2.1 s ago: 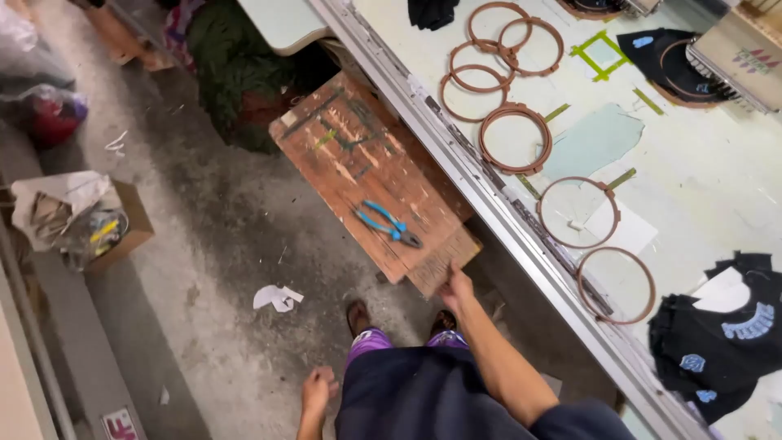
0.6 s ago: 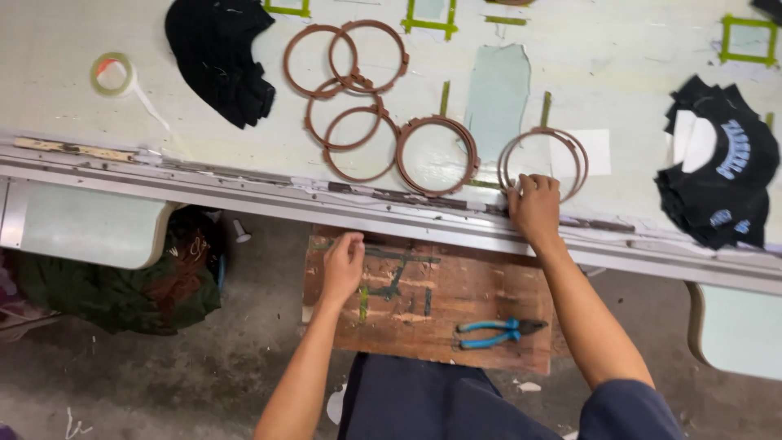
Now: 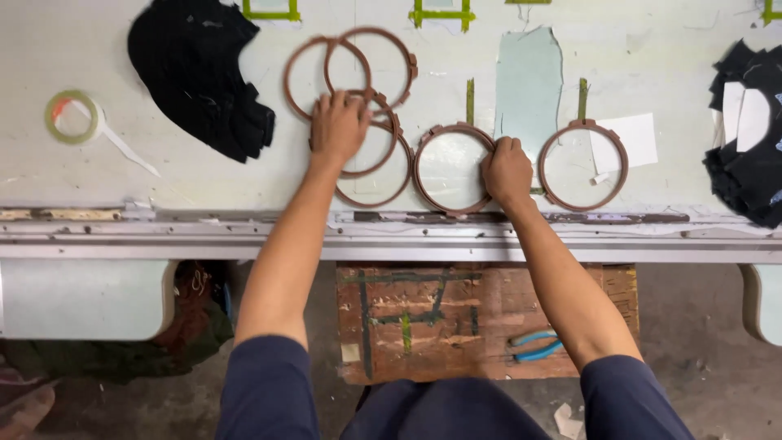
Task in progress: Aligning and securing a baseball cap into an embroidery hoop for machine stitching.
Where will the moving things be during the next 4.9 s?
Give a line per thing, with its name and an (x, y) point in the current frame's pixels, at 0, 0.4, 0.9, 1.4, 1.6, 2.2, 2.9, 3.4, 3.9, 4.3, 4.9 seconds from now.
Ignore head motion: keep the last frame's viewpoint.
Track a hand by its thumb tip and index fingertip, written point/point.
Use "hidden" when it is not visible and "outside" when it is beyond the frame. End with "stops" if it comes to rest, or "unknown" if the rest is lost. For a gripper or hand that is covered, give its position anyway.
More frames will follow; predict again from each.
worn wooden stool: (483, 320) (483, 320) (483, 320) (483, 320) (483, 320) (483, 320) (483, 320) (483, 320) (483, 320) (483, 320) (439, 329)
thick bunch of brown hoops: (357, 110) (368, 147) (381, 150) (361, 167) (347, 169) (342, 179) stops
pair of brown hoops: (455, 170) (455, 148) (507, 156) (443, 164) (443, 176) stops
brown outer hoop ring: (583, 166) (583, 166) (583, 166) (583, 166) (583, 166) (573, 157) (551, 241) (410, 335) (399, 320) (394, 326) (371, 312)
thin brown inner hoop ring: (583, 169) (583, 169) (583, 169) (583, 169) (583, 169) (568, 159) (551, 225) (573, 206) (566, 211) stops
left hand: (370, 112)/(358, 105) (356, 126)/(331, 95) (354, 140)/(342, 102) (338, 140)/(333, 129) (327, 141)/(321, 135) (513, 245)/(515, 232) (581, 287)/(572, 272) (394, 301)/(393, 286) (368, 321)/(365, 312) (362, 321)/(363, 303) (326, 318)/(324, 314)
right hand: (492, 157)/(500, 151) (496, 141)/(503, 135) (555, 153)/(564, 149) (483, 165)/(491, 159) (494, 161)/(509, 154) (611, 166)/(615, 164) (564, 247)/(561, 246) (607, 227)/(610, 226) (436, 308)/(438, 292) (436, 317)/(435, 300) (585, 304)/(616, 313)

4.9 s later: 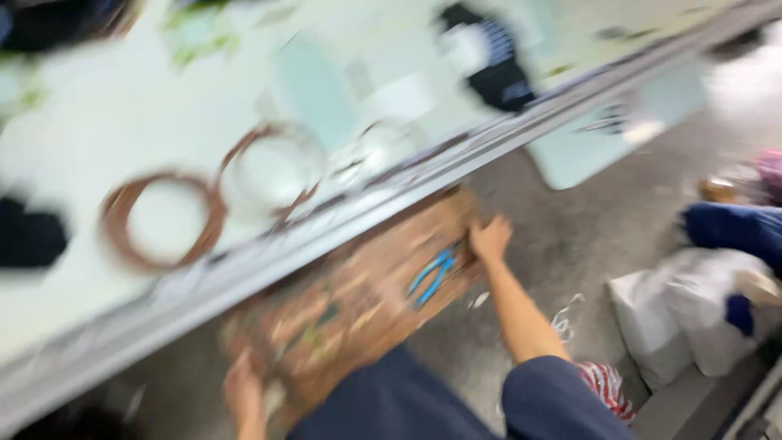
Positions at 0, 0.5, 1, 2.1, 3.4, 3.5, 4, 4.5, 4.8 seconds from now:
worn wooden stool: (360, 299) (359, 277) (349, 276) stops
blue-handled pliers: (437, 269) (437, 269) (437, 269) (433, 236) stops
black cap panel with blue logo: hidden hidden hidden outside (273, 339) (278, 337) (261, 334) (265, 324) (267, 324)
left hand: (249, 347)/(248, 347) (205, 327)/(222, 327) (174, 324)/(176, 323) outside (220, 342)/(238, 341) (227, 342)/(222, 362) (227, 326)/(215, 319) (252, 304)/(248, 303) (253, 303)/(250, 301)
right hand: (471, 222)/(496, 218) (484, 218)/(479, 225) (465, 227)/(476, 230) (440, 271)/(440, 233) (289, 298)/(283, 287) (306, 308)/(309, 301) (296, 304)/(306, 294) (272, 300)/(275, 296) (271, 297)/(274, 294)

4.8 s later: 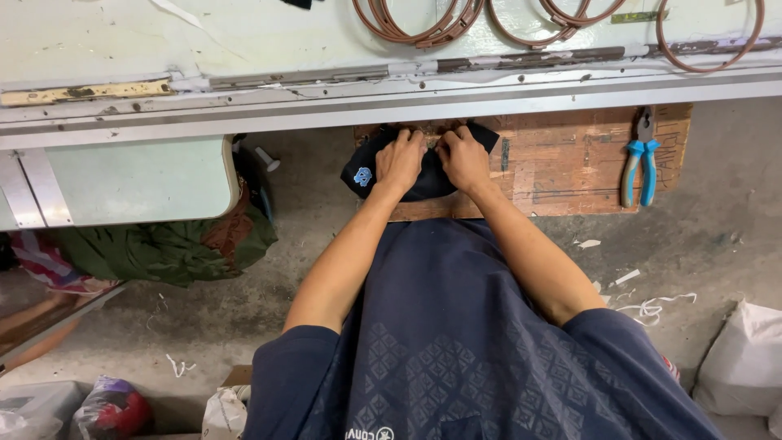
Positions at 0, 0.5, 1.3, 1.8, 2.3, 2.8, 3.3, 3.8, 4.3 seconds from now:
black cap panel with blue logo: (428, 172) (428, 172) (428, 175) (426, 170) (431, 183) (419, 184) (414, 178) (416, 193) (416, 192)
left hand: (426, 146)/(420, 143) (425, 148)/(420, 144) (426, 177)/(424, 153) (435, 184)/(423, 151) (441, 198)/(425, 161) (430, 198)/(416, 167) (425, 201)/(420, 196) (431, 204)/(421, 198) (406, 184)/(414, 167)
right hand: (441, 148)/(445, 146) (437, 151)/(444, 147) (434, 158)/(442, 153) (556, 202)/(559, 210) (556, 210)/(521, 209) (544, 216)/(514, 215) (464, 186)/(462, 179) (430, 184)/(423, 172) (430, 178)/(434, 172)

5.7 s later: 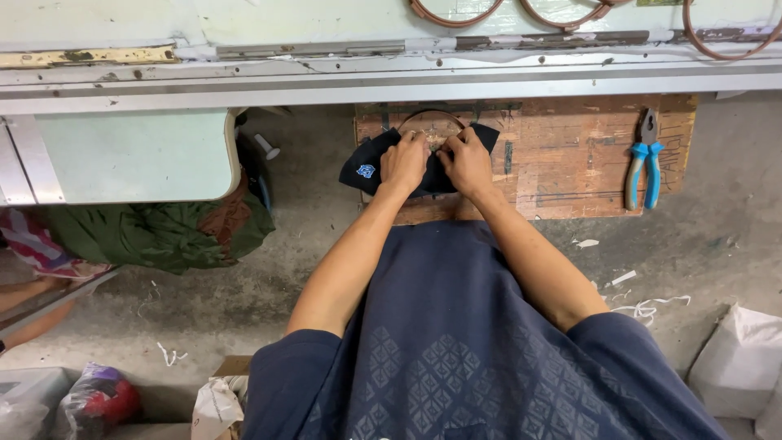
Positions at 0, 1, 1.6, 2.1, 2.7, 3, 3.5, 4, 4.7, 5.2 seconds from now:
thin brown inner hoop ring: (734, 17) (734, 17) (734, 17) (734, 17) (734, 17) (734, 17) (730, 23) (453, 154) (437, 149) (435, 148)
left hand: (431, 149)/(425, 144) (432, 188)/(421, 151) (431, 188)/(420, 150) (432, 188)/(421, 148) (432, 188)/(423, 147) (428, 191)/(417, 150) (367, 156)/(351, 148) (361, 192)/(355, 192) (418, 124)/(421, 114) (418, 128)/(429, 109)
right hand: (440, 153)/(448, 151) (441, 171)/(455, 146) (466, 133)/(474, 126) (447, 152)/(454, 146) (435, 189)/(445, 154) (500, 135)/(505, 125) (751, 78)/(753, 68) (495, 142)/(498, 134) (460, 133)/(461, 114) (456, 127)/(445, 111)

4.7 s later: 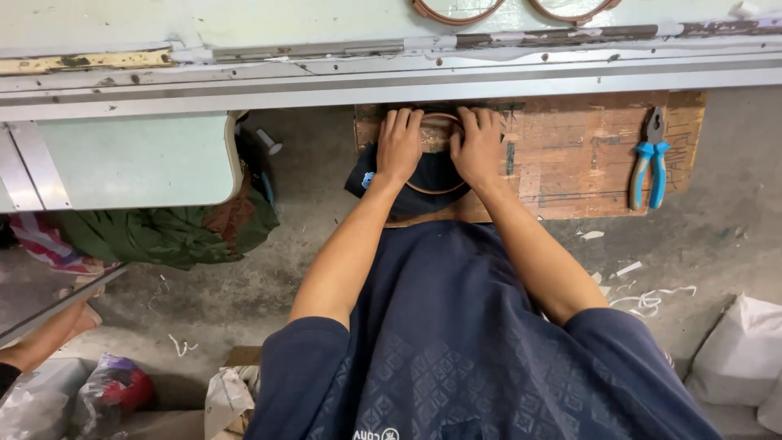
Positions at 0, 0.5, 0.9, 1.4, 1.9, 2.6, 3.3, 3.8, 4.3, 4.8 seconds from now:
left hand: (417, 124)/(420, 114) (417, 128)/(427, 109) (417, 128)/(428, 108) (419, 127)/(428, 107) (428, 129)/(429, 105) (430, 155)/(422, 152) (407, 130)/(404, 121) (405, 131)/(398, 129) (406, 137)/(392, 125) (401, 168)/(390, 134)
right hand: (460, 133)/(460, 114) (455, 127)/(444, 111) (456, 127)/(445, 112) (452, 127)/(443, 110) (442, 133)/(443, 108) (437, 156)/(440, 156) (455, 129)/(464, 120) (458, 121)/(463, 117) (466, 119)/(472, 120) (468, 167)/(476, 129)

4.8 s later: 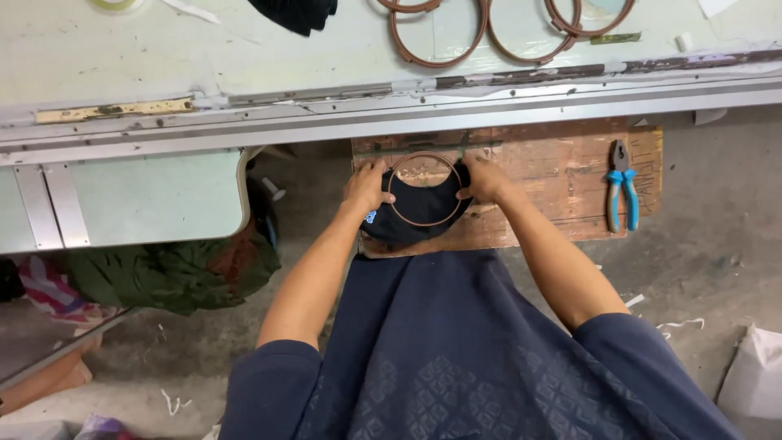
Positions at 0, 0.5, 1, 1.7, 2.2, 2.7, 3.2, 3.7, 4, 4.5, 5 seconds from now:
left hand: (396, 202)/(384, 172) (432, 193)/(424, 159) (463, 209)/(447, 150) (397, 165)/(396, 167) (405, 176)/(399, 172) (459, 212)/(444, 153) (459, 214)/(445, 153) (421, 232)/(421, 222) (421, 226)/(420, 223) (399, 197)/(384, 183) (388, 198)/(376, 190)
right hand: (457, 200)/(463, 167) (451, 174)/(460, 163) (456, 171)/(460, 174) (385, 202)/(403, 142) (434, 173)/(453, 147) (455, 195)/(459, 209) (457, 186)/(463, 208) (440, 231)/(441, 224) (437, 224)/(445, 230) (414, 218)/(420, 187) (395, 210)/(403, 153)

